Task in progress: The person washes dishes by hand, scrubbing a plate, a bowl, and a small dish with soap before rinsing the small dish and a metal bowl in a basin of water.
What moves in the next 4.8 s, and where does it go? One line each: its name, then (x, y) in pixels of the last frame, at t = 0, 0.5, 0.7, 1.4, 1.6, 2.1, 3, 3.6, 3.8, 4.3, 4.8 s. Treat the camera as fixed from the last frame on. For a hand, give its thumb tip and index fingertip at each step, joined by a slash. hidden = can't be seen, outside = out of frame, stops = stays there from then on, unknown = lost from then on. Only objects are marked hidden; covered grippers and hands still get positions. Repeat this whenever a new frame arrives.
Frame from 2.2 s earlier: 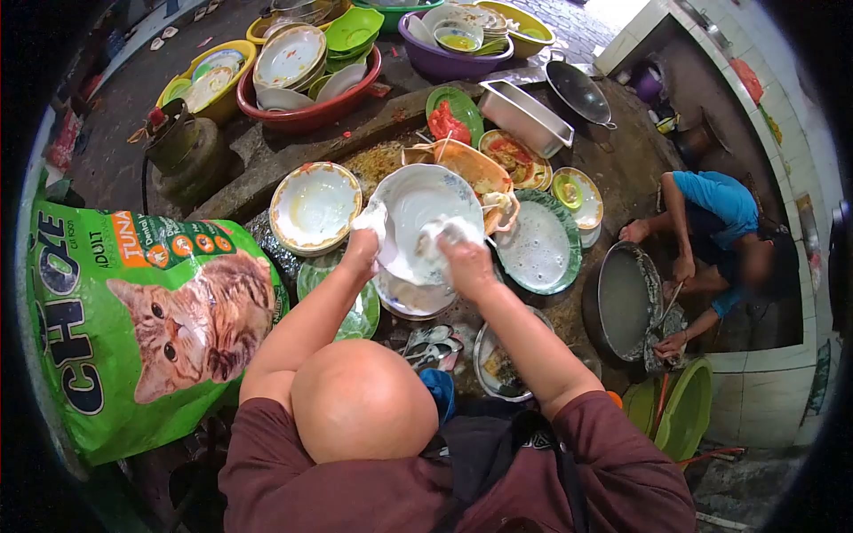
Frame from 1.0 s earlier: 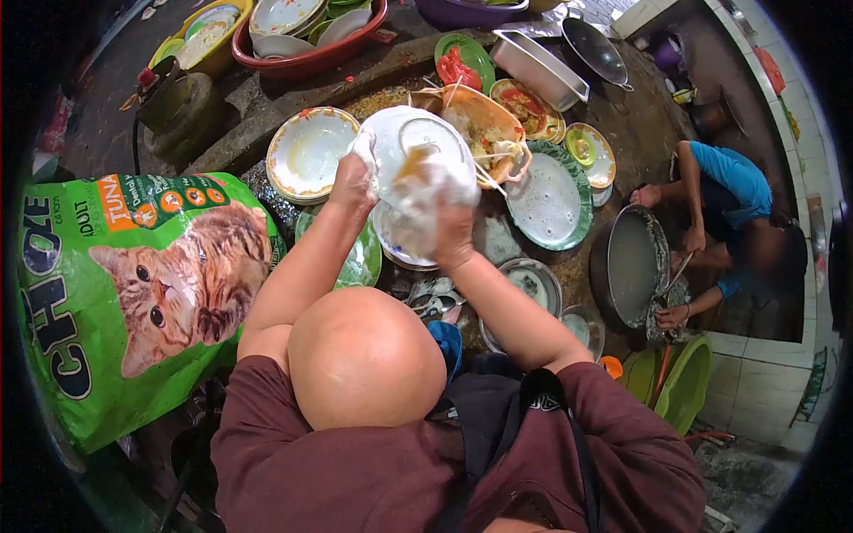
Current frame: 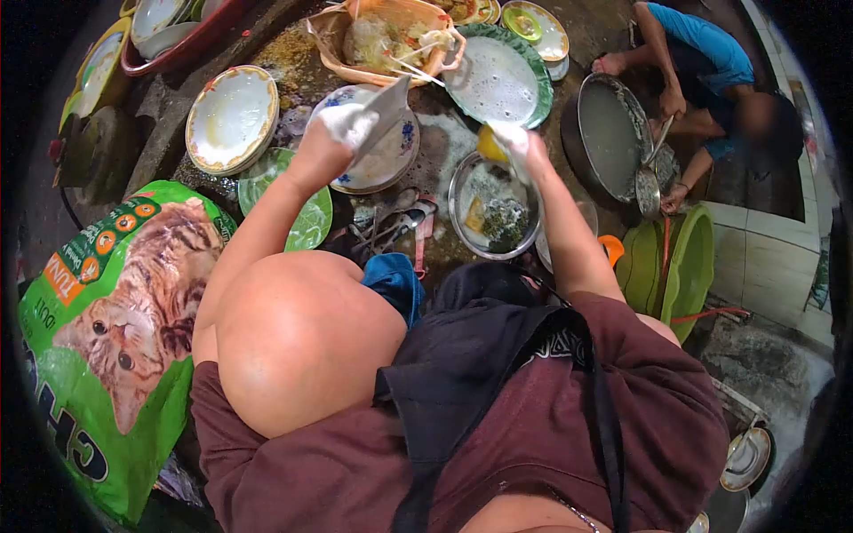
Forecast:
white plate with blue flowers: (371, 120) (378, 126) (358, 126) (349, 146) stops
white bowl with orange patterned rim: (231, 119) (231, 119) (231, 119) (229, 122) (230, 121) (223, 117) (356, 63) (361, 83) (362, 76) (385, 85) (358, 101)
soapy yellow-green sponge: (498, 144) (494, 188) (489, 187) (483, 188) (487, 182) (486, 177) (310, 32) (320, 64) (400, 20) (413, 28) (415, 36)
left hand: (375, 125)/(373, 118) (378, 185)/(386, 174) (373, 186)/(374, 173) (259, 144)/(258, 135) (262, 137)/(257, 134) (255, 129)/(254, 125) (283, 47)/(302, 37) (295, 63)/(315, 52) (300, 54)/(325, 44) (322, 53)/(345, 48) (300, 71)/(317, 69)
right hand: (504, 129)/(497, 129) (484, 196)/(483, 179) (486, 200)/(484, 177) (489, 179)/(484, 181) (496, 181)/(492, 172) (495, 181)/(497, 169) (322, 38)/(321, 16) (354, 102)/(347, 75) (420, 50)/(420, 38) (401, 36)/(398, 18) (419, 12)/(411, 11)

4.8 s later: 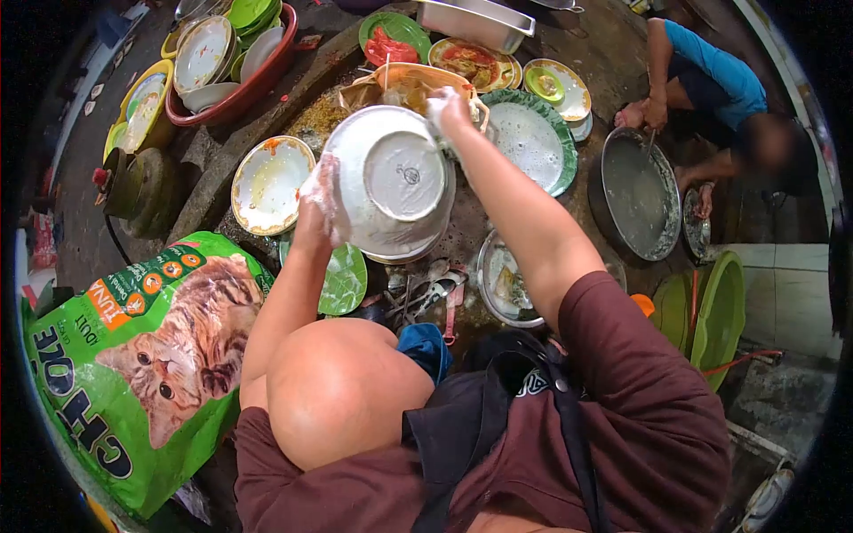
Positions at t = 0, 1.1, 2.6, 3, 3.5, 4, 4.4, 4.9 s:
white bowl with orange patterned rim: (388, 180) (396, 201) (443, 179) (444, 220) (439, 213) (438, 213) (443, 212) (446, 225)
soapy yellow-green sponge: (440, 109) (393, 133) (518, 150) (422, 271) (411, 238) (403, 238) (449, 197) (437, 197)
left hand: (330, 157)/(347, 152) (336, 169)/(347, 165) (374, 164)/(408, 163) (403, 207)/(411, 199) (386, 191)/(398, 184) (386, 196)/(401, 189) (388, 193)/(403, 186) (389, 199)/(403, 195)
right hand: (442, 85)/(434, 84) (388, 152)/(389, 123) (503, 169)/(500, 142) (444, 279)/(430, 256) (414, 259)/(411, 219) (415, 239)/(406, 208) (428, 230)/(436, 191) (442, 228)/(426, 203)

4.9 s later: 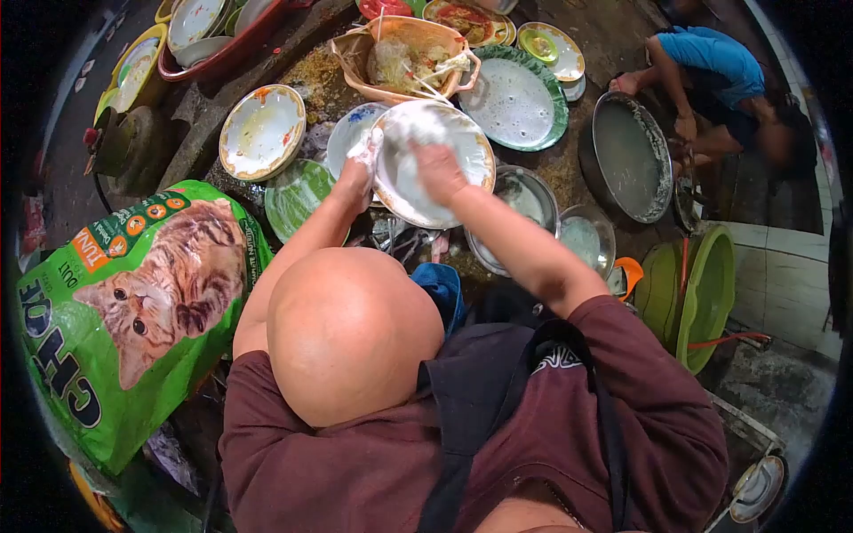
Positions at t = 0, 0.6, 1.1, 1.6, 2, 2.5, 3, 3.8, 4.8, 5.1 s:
white bowl with orange patterned rim: (432, 164) (409, 171) (377, 158) (371, 152) stops
white dish with orange patterned rim: (263, 132) (263, 132) (263, 132) (263, 132) (259, 132) (265, 112) (481, 68) (515, 95) (505, 92) (444, 106)
soapy yellow-green sponge: (424, 136) (385, 210) (496, 204) (532, 202) (549, 192) (551, 196) (510, 216) (510, 209) (548, 114) (444, 135)
left hand: (375, 134)/(390, 132) (361, 148)/(376, 146) (329, 167)/(331, 165) (253, 165)/(251, 172) (237, 161)/(232, 163) (234, 141)/(237, 134) (472, 32)/(467, 30) (489, 109)/(479, 83) (481, 77)/(470, 70) (388, 94)/(396, 90)
right hand: (428, 166)/(412, 142) (409, 220)/(394, 195) (501, 196)/(511, 188) (524, 184)/(519, 174) (559, 184)/(545, 174) (567, 183)/(548, 178) (523, 216)/(525, 205) (513, 212)/(519, 198) (554, 112)/(552, 95) (449, 129)/(442, 107)

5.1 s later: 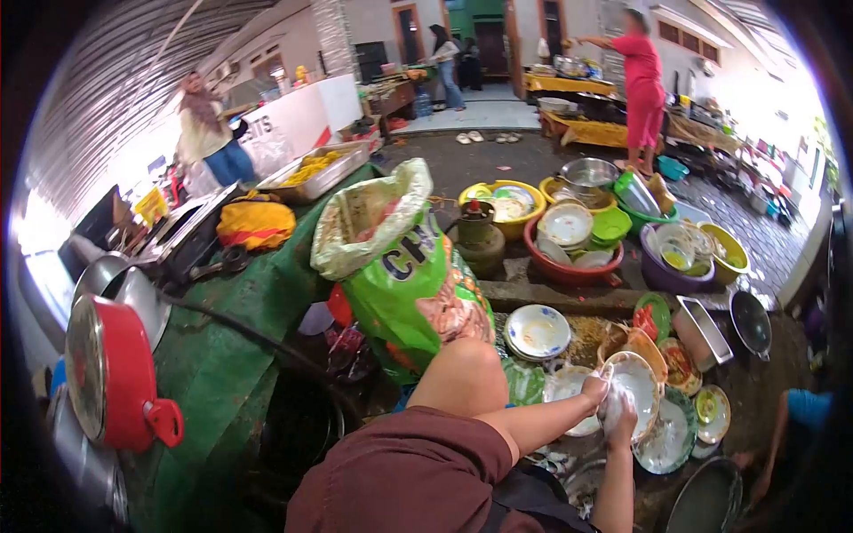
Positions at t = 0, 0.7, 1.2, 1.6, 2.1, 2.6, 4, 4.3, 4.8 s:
white dish with orange patterned rim: (628, 396) (628, 404) (623, 405) (629, 411) (628, 392) (628, 397) (580, 402) stops
soapy yellow-green sponge: (617, 406) (655, 393) (610, 402) (667, 410) (632, 380) (633, 388) (599, 488) (590, 489) (600, 490)
left hand: (613, 369)/(616, 372) (611, 367)/(616, 372) (612, 378)/(620, 384) (605, 378)/(615, 391) (615, 360)/(622, 367) (626, 365)/(633, 375) (572, 440)/(575, 428) (594, 401)/(586, 395) (639, 430)/(634, 438)
right hand: (621, 405)/(627, 393) (641, 396)/(654, 384) (613, 415)/(621, 399) (665, 400)/(666, 395) (616, 391)/(624, 380) (618, 391)/(626, 381) (602, 484)/(611, 483) (581, 490)/(595, 483) outside

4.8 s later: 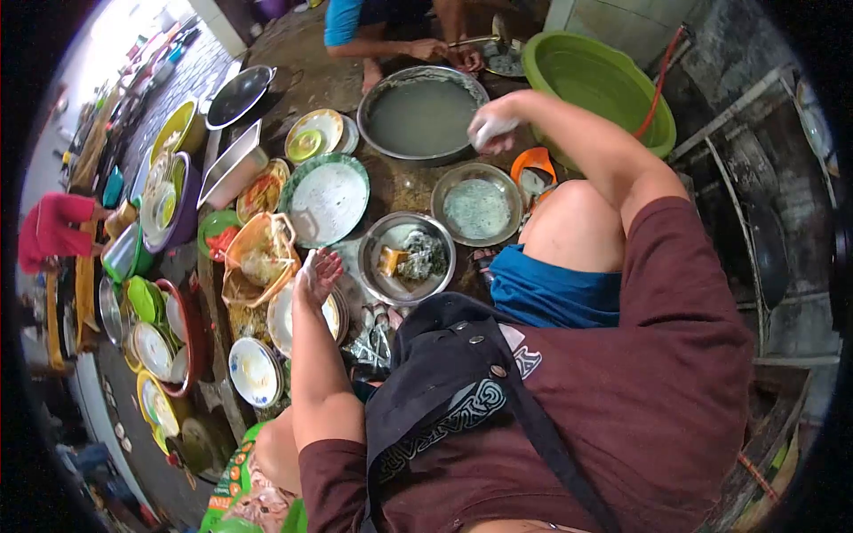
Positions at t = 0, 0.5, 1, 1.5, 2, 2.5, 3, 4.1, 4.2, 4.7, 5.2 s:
metal bowl with green soap: (476, 204) (476, 204) (476, 204) (476, 204) (476, 204) (476, 204) (476, 204) (476, 206) (475, 198) (464, 199) (384, 221)
left hand: (314, 251)/(325, 250) (430, 181)/(441, 189) (526, 142)/(535, 154) (539, 132)/(551, 147) (521, 137)/(533, 148) (503, 152)/(515, 164) (513, 136)/(531, 143) (441, 206)/(440, 200) (442, 202)/(440, 194) (422, 203)/(420, 188) (340, 241)/(335, 228)
right hand: (482, 150)/(485, 151) (610, 117)/(608, 119) (591, 102)/(580, 106) (599, 108)/(591, 115) (599, 110)/(592, 112) (604, 98)/(599, 101) (513, 141)/(513, 146) (599, 116)/(596, 127) (599, 116)/(597, 127) (598, 113)/(595, 123) (594, 112)/(591, 120)

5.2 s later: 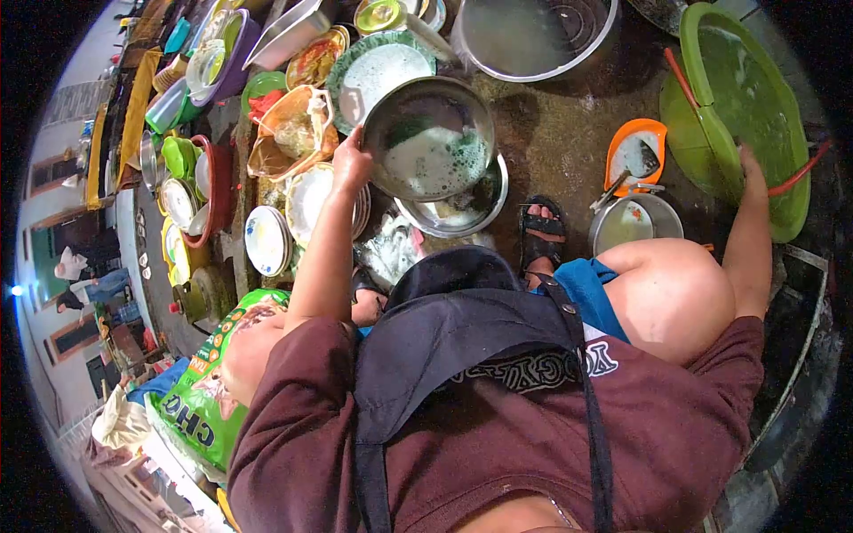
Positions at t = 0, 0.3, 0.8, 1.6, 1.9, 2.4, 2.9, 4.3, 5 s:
metal bowl with green soap: (428, 139) (414, 136) (414, 125) (555, 156) stops
left hand: (371, 145)/(370, 128) (349, 151)/(352, 122) (335, 149)/(340, 117) (512, 144)/(513, 133) (527, 131)/(521, 117) (568, 105)/(582, 124) (590, 67)/(612, 78) (446, 136)/(448, 125) (253, 286)/(245, 268)
right hand: (739, 131)/(730, 135) (738, 128)/(730, 132) (739, 129)/(731, 131) (755, 111)/(750, 107) (747, 110)/(738, 117) (752, 115)/(747, 112) (577, 83)/(580, 96) (489, 98)/(474, 94) (622, 149)/(621, 135)

